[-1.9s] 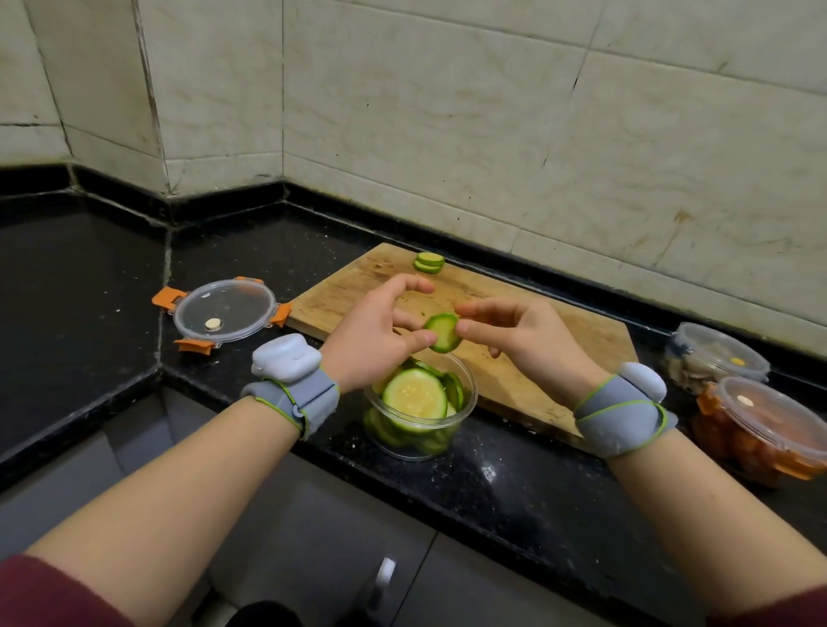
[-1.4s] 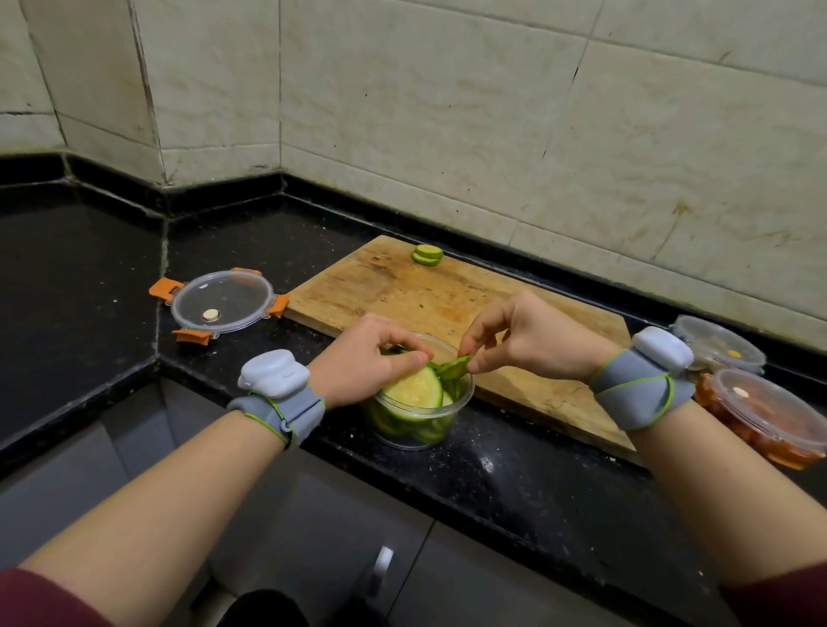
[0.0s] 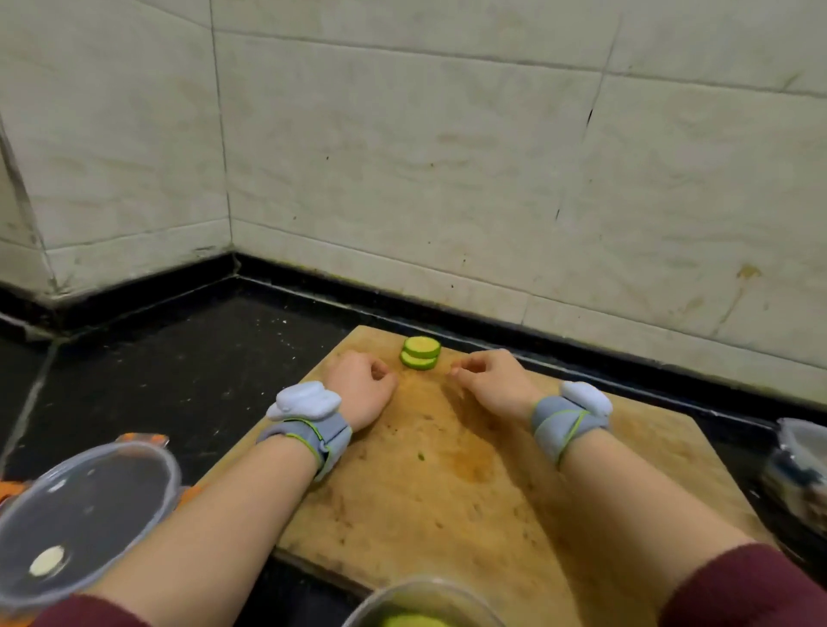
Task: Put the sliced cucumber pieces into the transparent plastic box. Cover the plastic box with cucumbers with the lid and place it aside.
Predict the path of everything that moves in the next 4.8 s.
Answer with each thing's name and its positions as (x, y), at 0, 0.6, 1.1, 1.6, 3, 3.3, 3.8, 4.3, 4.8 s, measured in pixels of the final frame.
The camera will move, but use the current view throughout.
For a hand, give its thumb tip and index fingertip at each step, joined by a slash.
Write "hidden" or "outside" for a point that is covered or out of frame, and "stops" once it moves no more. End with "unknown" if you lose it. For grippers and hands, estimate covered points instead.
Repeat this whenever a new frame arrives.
small cucumber slice: (423, 346) (428, 337) (495, 419) outside outside outside outside hidden hidden
small cucumber slice: (419, 359) (418, 352) (427, 407) (386, 614) outside outside outside outside hidden
left hand: (396, 373)/(390, 373) (429, 354)/(418, 346) (425, 393)/(418, 362) (396, 613)/(420, 567) outside/(444, 624) outside outside outside (302, 553)/(323, 506)
right hand: (451, 368)/(448, 377) (432, 341)/(443, 348) (500, 416)/(519, 419) (486, 623)/(504, 607) outside outside outside outside (375, 583)/(376, 541)

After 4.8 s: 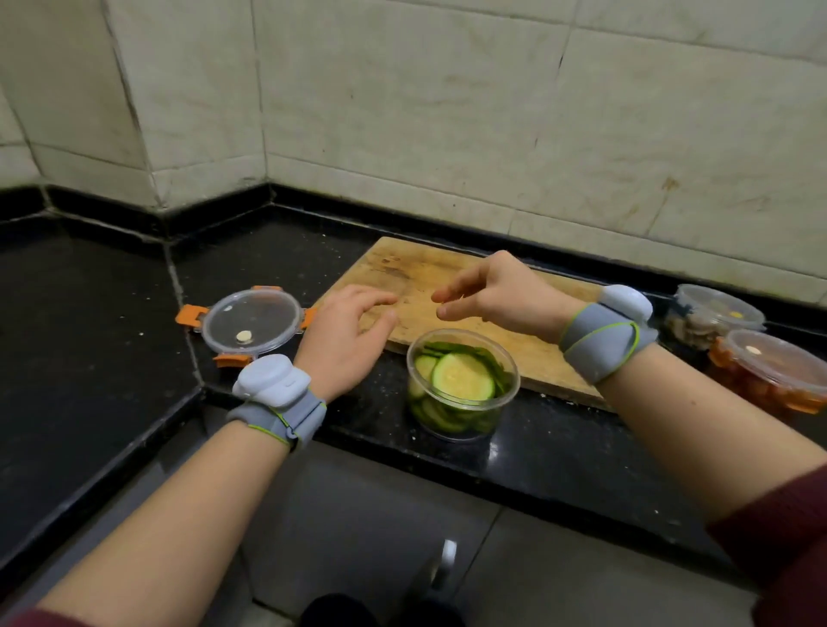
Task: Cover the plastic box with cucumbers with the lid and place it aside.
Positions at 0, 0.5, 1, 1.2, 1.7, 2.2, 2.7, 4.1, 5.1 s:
clear lid with orange clips: (252, 322) (252, 322) (260, 313) (263, 307) (343, 277) (452, 299) (454, 337) (450, 355) (455, 354)
left hand: (395, 308)/(399, 294) (227, 336)/(236, 326) (256, 384)/(237, 311) (226, 311)/(225, 293) (255, 266)/(329, 308) (420, 270)/(443, 269) (433, 307)/(401, 310) (435, 336)/(392, 297) (437, 332)/(421, 312)
right hand: (435, 313)/(432, 302) (291, 345)/(256, 305) (277, 307)/(267, 291) (279, 276)/(275, 268) (376, 259)/(371, 252) (494, 251)/(468, 279) (490, 306)/(501, 314) (476, 324)/(496, 268) (472, 331)/(484, 334)

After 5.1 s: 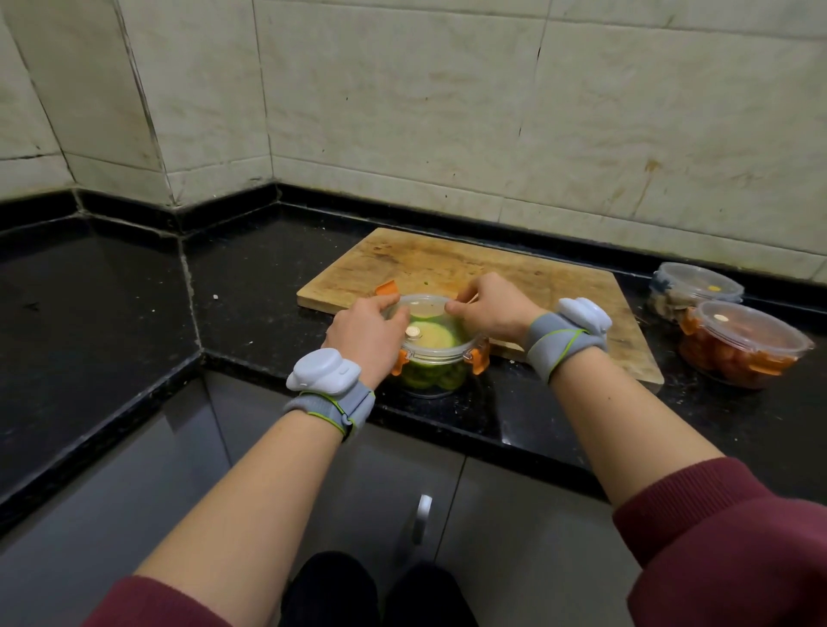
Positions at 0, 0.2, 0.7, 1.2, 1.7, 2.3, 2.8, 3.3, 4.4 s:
round transparent plastic box: (433, 353) (428, 353) (422, 353) (422, 353) (438, 352) (441, 351) (439, 351) (449, 362) (757, 421)
clear lid with orange clips: (433, 326) (429, 326) (422, 329) (422, 329) (439, 327) (441, 326) (441, 326) (454, 336) (785, 397)
large cucumber slice: (432, 336) (432, 336) (432, 336) (432, 336) (432, 336) (432, 336) (432, 336) (432, 336) (824, 413)
left hand: (406, 299)/(396, 284) (403, 299)/(398, 288) (384, 307)/(363, 339) (380, 312)/(378, 310) (417, 319)/(401, 309) (411, 304)/(391, 311) (403, 301)/(392, 295) (415, 316)/(408, 346) (750, 375)/(730, 387)
right hand: (443, 301)/(457, 306) (443, 307)/(457, 318) (443, 310)/(466, 321) (443, 311)/(464, 322) (460, 324)/(492, 326) (463, 327)/(495, 359) (465, 328)/(493, 356) (482, 333)/(497, 360) (813, 372)/(789, 400)

